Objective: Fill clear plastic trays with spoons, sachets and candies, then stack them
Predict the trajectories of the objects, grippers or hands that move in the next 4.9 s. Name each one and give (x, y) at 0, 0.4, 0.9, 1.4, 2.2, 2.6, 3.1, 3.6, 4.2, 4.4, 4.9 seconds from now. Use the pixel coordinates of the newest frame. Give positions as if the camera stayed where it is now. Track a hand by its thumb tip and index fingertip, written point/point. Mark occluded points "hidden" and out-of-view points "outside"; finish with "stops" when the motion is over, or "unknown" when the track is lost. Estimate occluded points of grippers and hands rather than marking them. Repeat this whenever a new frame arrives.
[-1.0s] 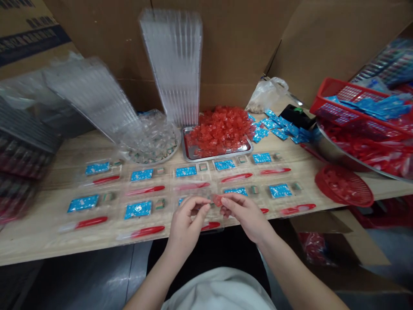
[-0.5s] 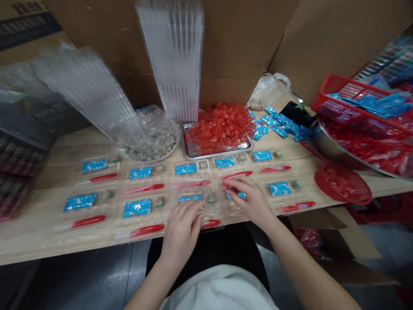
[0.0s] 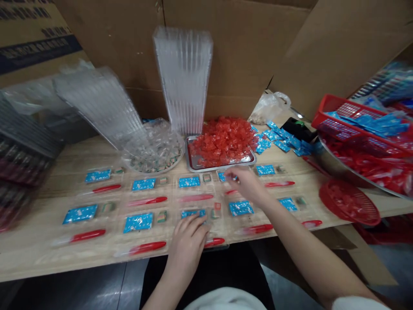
clear plastic candy tray: (204, 208) (203, 206) (201, 208) (199, 210) hidden hidden (199, 209) (195, 205) (191, 202) (190, 200) (188, 196)
red wrapped candy: hidden (219, 164) (215, 215) (208, 208) hidden hidden hidden hidden hidden hidden hidden
red wrapped candy: hidden hidden hidden hidden (207, 205) (209, 206) (215, 204) (219, 201) (196, 197) (199, 193) hidden
left hand: (204, 231)/(211, 228) (202, 210)/(206, 200) (214, 216)/(215, 211) (201, 235)/(207, 233) (202, 207)/(203, 202) (206, 213)/(203, 203) (191, 206)/(195, 201) (183, 210)/(186, 208) (191, 225)/(197, 221) (192, 222)/(196, 220) (186, 212)/(188, 194)
right hand: (225, 180)/(221, 179) (221, 166)/(220, 168) (220, 221)/(217, 217) (210, 208)/(209, 208) (212, 205)/(208, 203) (213, 210)/(207, 203) (218, 205)/(215, 204) (217, 207)/(216, 204) (199, 196)/(198, 195) (198, 192)/(199, 193) (199, 212)/(192, 203)

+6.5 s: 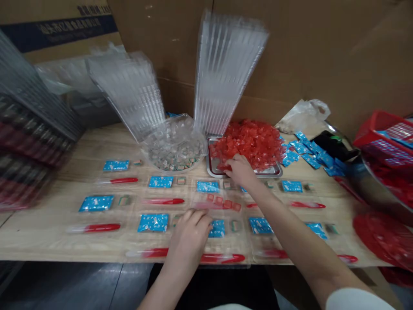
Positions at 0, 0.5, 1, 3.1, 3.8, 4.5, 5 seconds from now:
clear plastic candy tray: (218, 201) hidden hidden (329, 245) stops
clear plastic candy tray: hidden hidden hidden hidden (211, 171) (222, 206) (205, 208)
red wrapped candy: (225, 167) (222, 200) (201, 195) hidden hidden hidden hidden
left hand: (209, 224)/(212, 221) (218, 205)/(221, 204) (202, 222)/(204, 219) (303, 253)/(310, 237) (199, 195)/(193, 182) (204, 209)/(197, 192) (201, 218)/(207, 204)
right hand: (227, 170)/(227, 167) (224, 208)/(220, 199) (203, 195)/(199, 193) unknown

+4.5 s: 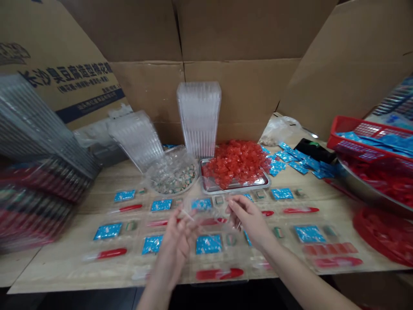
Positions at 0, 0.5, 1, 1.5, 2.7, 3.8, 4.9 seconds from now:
clear plastic candy tray: (206, 214) (197, 220) (238, 235) (284, 255) (207, 243) (214, 239) (209, 253)
red wrapped candy: hidden (206, 179) (241, 231) hidden hidden hidden hidden
red wrapped candy: hidden hidden hidden hidden hidden (214, 209) (213, 235)
left hand: (189, 217)/(188, 206) (194, 229)/(199, 217) (235, 239)/(241, 229) (292, 266)/(282, 271) (208, 268)/(211, 262) (217, 209)/(215, 202) (209, 272)/(214, 269)
right hand: (225, 204)/(222, 207) (209, 181)/(205, 180) (241, 228)/(246, 238) (354, 246)/(350, 257) (216, 230)/(214, 228) (218, 215)/(214, 208) (216, 237)/(213, 238)

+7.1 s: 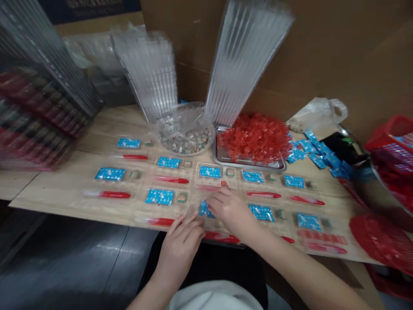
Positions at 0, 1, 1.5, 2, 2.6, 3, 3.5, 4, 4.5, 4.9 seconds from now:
clear plastic candy tray: (208, 214) (212, 210) (215, 208) (205, 212) (213, 205) (215, 203) (212, 202) (243, 203) (309, 193) (309, 197)
red wrapped candy: hidden (225, 216) (216, 222) (203, 205) hidden hidden hidden hidden hidden hidden
red wrapped candy: hidden hidden hidden hidden hidden (205, 187) (197, 199) hidden hidden hidden
left hand: (199, 233)/(206, 235) (223, 222)/(220, 221) (208, 223)/(209, 228) (196, 236)/(203, 232) (196, 234)/(205, 231) (197, 234)/(205, 228) (198, 231)/(205, 228) (232, 213)/(235, 200) (306, 186)/(304, 169) (306, 207)/(311, 197)
right hand: (211, 205)/(210, 206) (229, 226)/(230, 201) (222, 230)/(219, 217) (205, 206)/(205, 203) (232, 152)/(229, 152) (213, 185)/(209, 184) (225, 193)/(216, 180) (287, 218)/(278, 206) (339, 195)/(333, 193) (334, 196)/(329, 197)

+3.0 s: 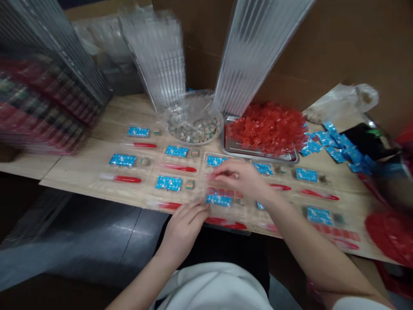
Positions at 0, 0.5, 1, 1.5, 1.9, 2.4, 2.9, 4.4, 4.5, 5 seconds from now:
clear plastic candy tray: (221, 193) (217, 191) (249, 193) (320, 188) (320, 193) (318, 189) stops
clear plastic candy tray: hidden hidden hidden hidden hidden hidden (223, 118) (240, 188) (241, 200) hidden
red wrapped candy: (212, 177) (203, 188) hidden hidden hidden hidden hidden hidden hidden hidden
red wrapped candy: hidden hidden hidden hidden hidden hidden hidden (262, 172) (257, 183) (262, 199)
left hand: (202, 221)/(210, 216) (203, 218)/(210, 216) (238, 201)/(241, 189) (317, 181)/(317, 162) (316, 202)/(322, 192) (229, 162)/(236, 159) (212, 137)/(203, 130) (245, 188)/(247, 182) (253, 186)/(252, 184) (265, 207)/(261, 206)
right hand: (219, 175)/(216, 174) (231, 184)/(223, 170) (295, 210)/(286, 197) (355, 192)/(348, 189) (349, 192)/(343, 193) (246, 119)/(242, 124) (243, 113)/(239, 113) (269, 171)/(261, 161) (265, 183)/(257, 173) (268, 205)/(265, 193)

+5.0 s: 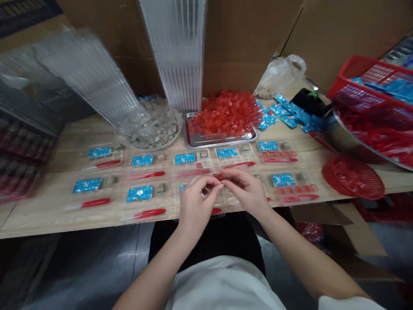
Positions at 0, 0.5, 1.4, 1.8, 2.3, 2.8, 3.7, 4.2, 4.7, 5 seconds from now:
red wrapped candy: (218, 178) (214, 179) (215, 187) (227, 181) (221, 166) hidden hidden hidden hidden hidden
red wrapped candy: hidden hidden hidden hidden hidden hidden hidden (213, 157) (204, 173) (198, 184)
left hand: (220, 185)/(218, 185) (211, 183)/(206, 178) (211, 194)/(211, 192) (202, 207)/(205, 203) (196, 209)/(198, 207) (191, 199)/(196, 196) (193, 207)/(196, 209) stops
right hand: (223, 182)/(220, 173) (221, 185)/(216, 175) (216, 193)/(215, 184) (227, 185)/(225, 176) (221, 170)/(214, 161) (227, 149)/(224, 143) (208, 181)/(204, 178) (213, 159)/(210, 158) (198, 186)/(198, 187) (205, 138)/(206, 136)

